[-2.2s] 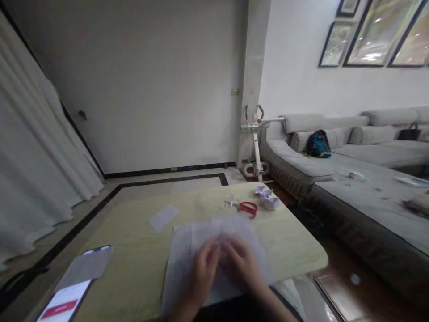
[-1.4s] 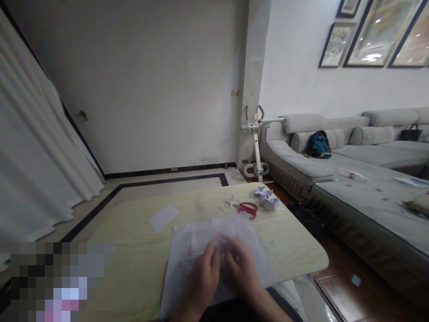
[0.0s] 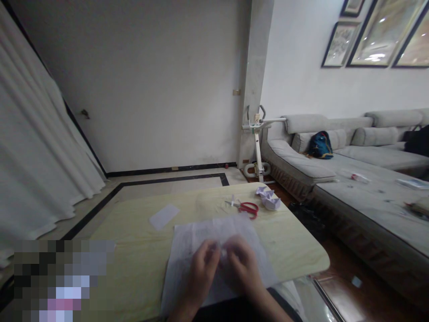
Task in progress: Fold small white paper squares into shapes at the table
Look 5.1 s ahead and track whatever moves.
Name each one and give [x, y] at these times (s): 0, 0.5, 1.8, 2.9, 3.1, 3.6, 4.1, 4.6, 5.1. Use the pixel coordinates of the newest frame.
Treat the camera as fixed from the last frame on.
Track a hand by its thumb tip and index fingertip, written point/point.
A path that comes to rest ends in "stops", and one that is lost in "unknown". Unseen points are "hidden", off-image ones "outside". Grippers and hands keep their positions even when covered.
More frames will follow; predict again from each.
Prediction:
left hand: [218, 246]/[219, 243] [221, 245]/[223, 245] [217, 245]/[217, 247] [221, 247]/[223, 247] [221, 247]/[224, 248] [214, 245]/[219, 241] [215, 245]/[218, 239] [219, 246]/[222, 250] [219, 246]/[221, 252]
right hand: [230, 250]/[225, 254] [224, 244]/[223, 249] [224, 246]/[225, 251] [225, 247]/[224, 255] [226, 247]/[224, 250] [226, 249]/[224, 250] [223, 250]/[221, 254] [230, 247]/[226, 248] [244, 284]/[232, 272]

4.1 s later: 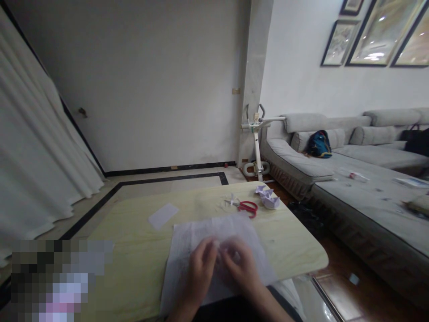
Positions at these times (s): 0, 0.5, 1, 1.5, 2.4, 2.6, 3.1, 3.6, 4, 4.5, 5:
left hand: [215, 244]/[218, 238] [218, 245]/[222, 249] [218, 245]/[221, 251] [221, 247]/[223, 255] [220, 245]/[225, 246] [218, 244]/[222, 237] [226, 256]/[230, 246] [224, 249]/[228, 254] [225, 252]/[226, 257] [219, 249]/[221, 246] [217, 253]/[222, 243]
right hand: [222, 249]/[221, 253] [229, 246]/[225, 247] [243, 283]/[231, 271] [242, 266]/[234, 265] [226, 258]/[221, 246] [225, 254]/[221, 244] [225, 249]/[219, 244] [230, 246]/[220, 246] [227, 248]/[225, 247] [230, 249]/[226, 247] [229, 254]/[222, 252]

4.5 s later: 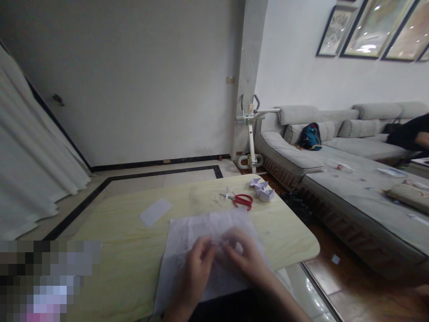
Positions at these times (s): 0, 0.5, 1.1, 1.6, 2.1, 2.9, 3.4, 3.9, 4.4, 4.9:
left hand: [215, 244]/[216, 241] [213, 248]/[217, 238] [214, 248]/[218, 238] [218, 247]/[220, 237] [218, 247]/[221, 244] [219, 246]/[222, 247] [218, 247]/[221, 249] [216, 245]/[220, 250] stops
right hand: [226, 244]/[222, 243] [225, 250]/[218, 249] [223, 248]/[220, 248] [226, 242]/[224, 246] [225, 246]/[229, 257] [227, 251]/[232, 263] [225, 251]/[229, 260] [225, 247]/[227, 256] [222, 247]/[222, 251] [221, 243]/[222, 253]

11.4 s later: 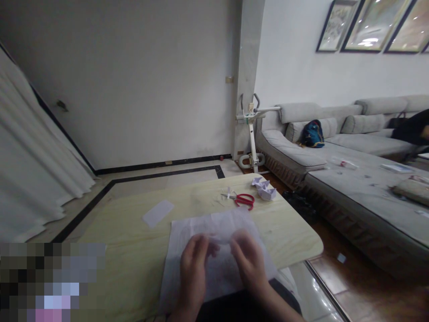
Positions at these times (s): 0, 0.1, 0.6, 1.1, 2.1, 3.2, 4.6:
small folded white paper: [220, 240] [219, 241] [218, 245] [214, 245] [215, 245] [219, 245] [218, 249]
left hand: [206, 235]/[212, 238] [206, 236]/[211, 237] [210, 242]/[213, 242] [209, 241]/[213, 243] [214, 243]/[216, 257] [212, 242]/[214, 253] [224, 249]/[223, 251]
right hand: [232, 240]/[231, 247] [231, 241]/[230, 246] [220, 249]/[219, 243] [223, 244]/[222, 250] [223, 243]/[226, 253] [223, 244]/[228, 253] [226, 241]/[235, 252]

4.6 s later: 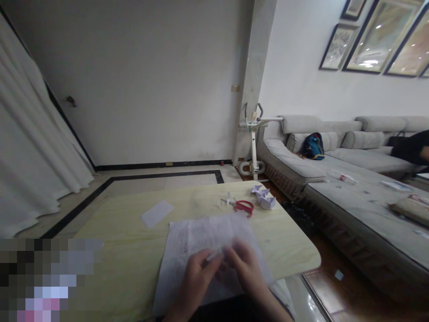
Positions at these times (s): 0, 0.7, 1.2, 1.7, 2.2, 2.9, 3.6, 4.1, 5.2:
left hand: [222, 254]/[220, 257] [216, 247]/[216, 253] [218, 250]/[215, 254] [217, 251]/[215, 252] [214, 248]/[212, 248] [218, 251]/[216, 251] [209, 253]/[209, 252] [206, 249]/[206, 249] [211, 248]/[210, 255]
right hand: [224, 247]/[233, 259] [222, 247]/[224, 256] [223, 247]/[224, 254] [222, 246]/[222, 252] [222, 249]/[221, 253] [222, 251]/[221, 249] [220, 256]/[220, 248] [219, 248]/[218, 260] [221, 246]/[226, 259]

